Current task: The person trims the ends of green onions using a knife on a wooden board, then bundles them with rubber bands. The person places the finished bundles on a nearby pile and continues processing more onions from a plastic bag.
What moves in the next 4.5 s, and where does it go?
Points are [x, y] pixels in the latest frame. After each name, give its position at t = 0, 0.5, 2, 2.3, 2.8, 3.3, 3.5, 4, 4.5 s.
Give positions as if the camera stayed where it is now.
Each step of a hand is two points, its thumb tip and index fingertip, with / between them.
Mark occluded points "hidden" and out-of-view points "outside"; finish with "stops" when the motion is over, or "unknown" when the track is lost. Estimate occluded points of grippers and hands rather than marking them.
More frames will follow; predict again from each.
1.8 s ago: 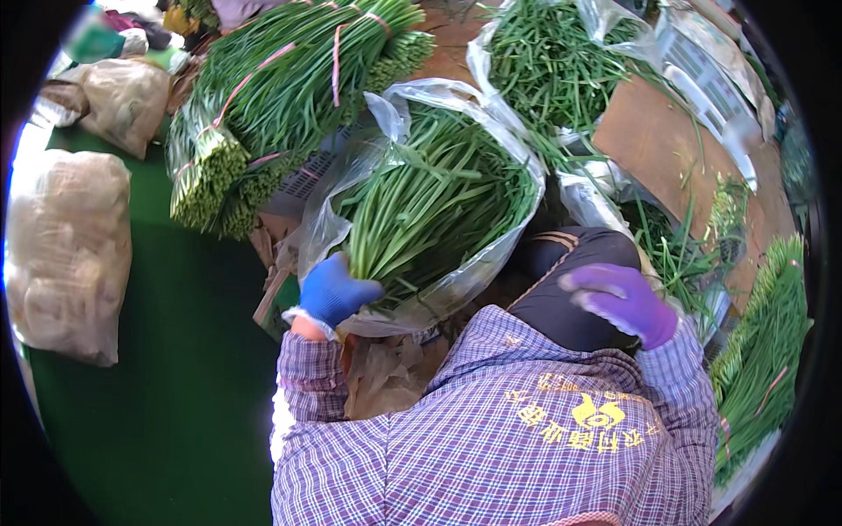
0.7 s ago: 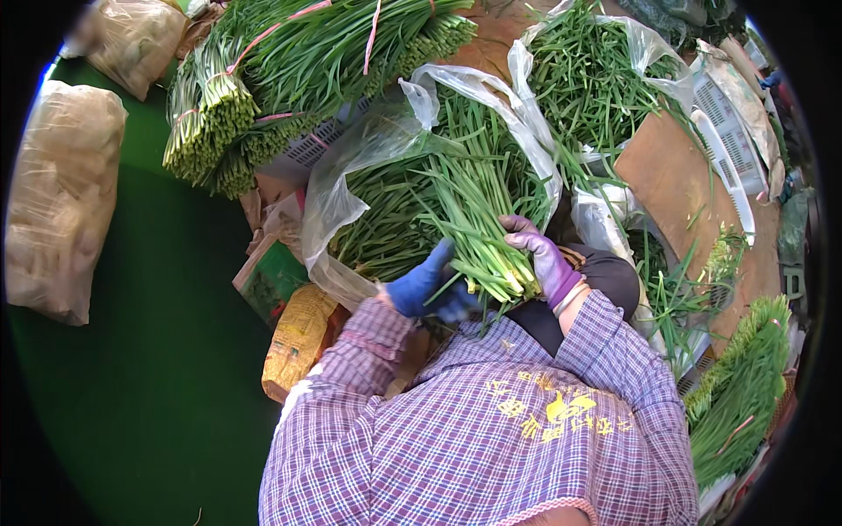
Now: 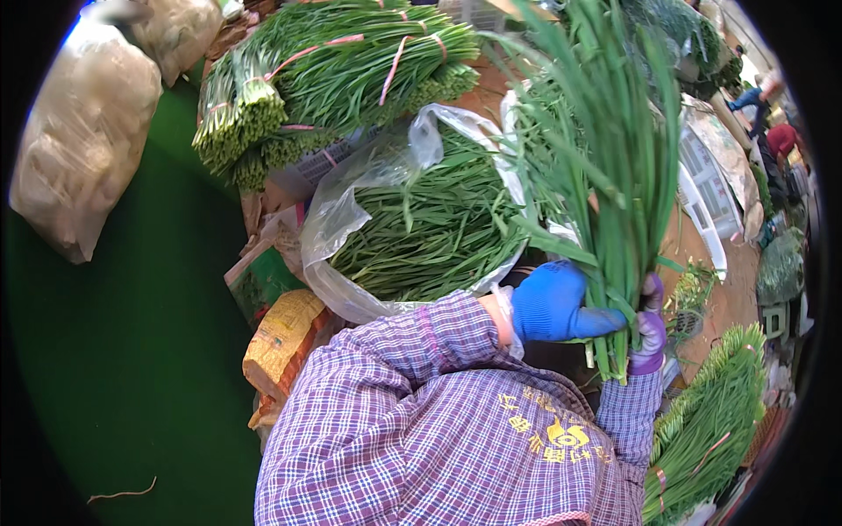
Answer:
bunch of green onions: [608, 197] [654, 262] [656, 300] [657, 298] [734, 238] [713, 217] [701, 217] [637, 211] [665, 220]
left hand: [617, 326]/[626, 292] [638, 273]/[643, 286] [644, 282]/[645, 299] [643, 298]/[638, 311] [702, 278]/[710, 258] [668, 272]/[674, 262] [669, 271]/[672, 267] [606, 247]/[611, 246] [649, 274]/[688, 235]
right hand: [636, 322]/[640, 280] [643, 303]/[645, 285] [662, 335]/[657, 321] [670, 325]/[661, 314] [721, 289]/[715, 269] [693, 269]/[690, 258] [685, 263]/[681, 256] [627, 219]/[623, 213] [665, 331]/[666, 324]

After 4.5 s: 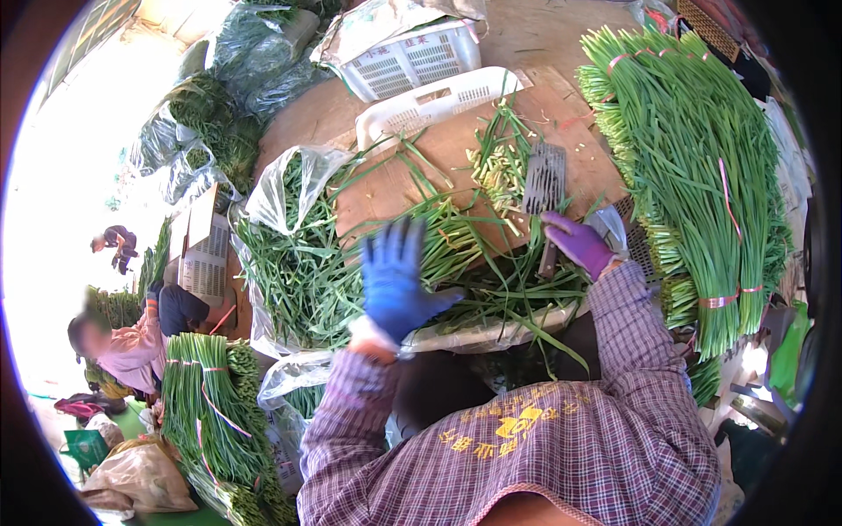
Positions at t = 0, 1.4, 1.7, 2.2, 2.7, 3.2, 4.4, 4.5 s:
bunch of green onions: [382, 256] [369, 280] [374, 245] [386, 239] [359, 247] [451, 249] [329, 150] [329, 144]
metal cleaver knife: [545, 191] [429, 198] [498, 177] [537, 177] [536, 170] stops
left hand: [446, 288]/[410, 217] [458, 241]/[438, 228] [450, 256]/[451, 241] [445, 285]/[450, 281] [405, 269]/[438, 279] [490, 303]/[495, 302] [424, 244]/[411, 201] [423, 236]/[408, 187]
right hand: [547, 229]/[542, 218] [463, 233]/[463, 234] [515, 213]/[507, 213] [542, 213]/[534, 205] [426, 261]/[419, 245] [499, 320]/[495, 306] [428, 236]/[412, 233] [427, 226]/[410, 222]

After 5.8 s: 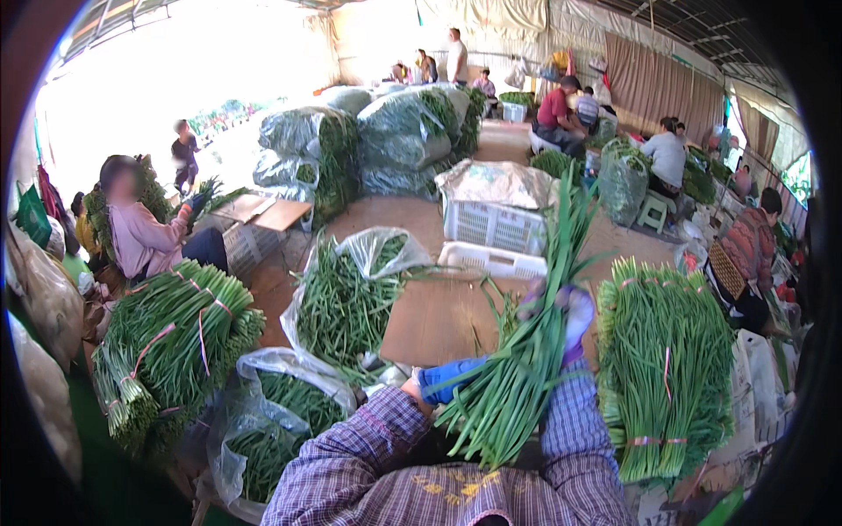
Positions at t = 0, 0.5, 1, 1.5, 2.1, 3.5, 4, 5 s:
bunch of green onions: [529, 355] [594, 357] [593, 374] [557, 386] [613, 371] [638, 377] [625, 369] [609, 347]
left hand: [487, 364]/[510, 366] [436, 379]/[448, 383] [443, 362]/[441, 341] [536, 399]/[549, 376] [465, 376]/[474, 381] [516, 414]/[510, 401] [486, 414]/[476, 412] [520, 462]/[518, 466]
right hand: [570, 291]/[546, 285] [665, 284]/[640, 268] [665, 291]/[638, 276] [647, 300]/[617, 292] [700, 289]/[671, 269] [721, 303]/[699, 290] [703, 304]/[682, 283] [687, 304]/[671, 285]

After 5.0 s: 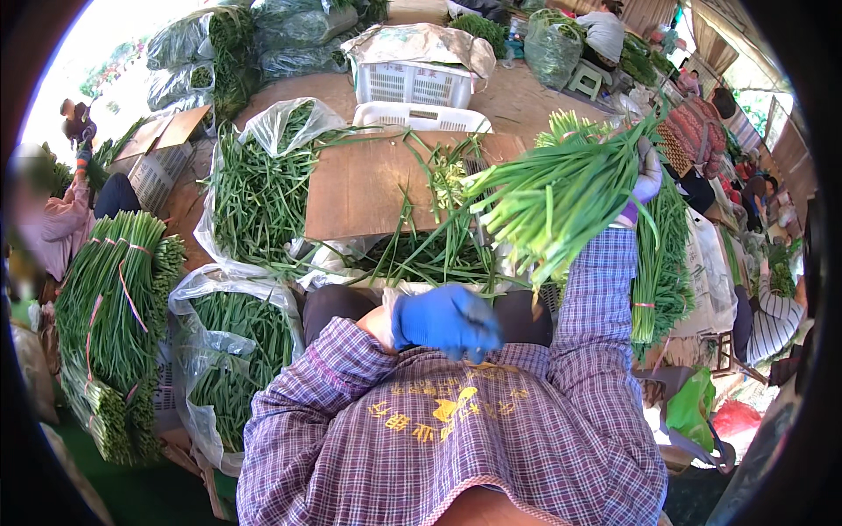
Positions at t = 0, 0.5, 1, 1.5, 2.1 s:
bunch of green onions: [572, 191] [549, 181] [544, 182] [520, 142] [462, 149]
left hand: [492, 336]/[490, 341] [494, 277]/[514, 287] [464, 234]/[476, 233] [455, 283]/[450, 264] [483, 223]/[486, 184]
right hand: [652, 155]/[635, 130] [631, 149]/[618, 135] [627, 145]/[609, 128] [603, 88]/[587, 77] [549, 92]/[534, 81]

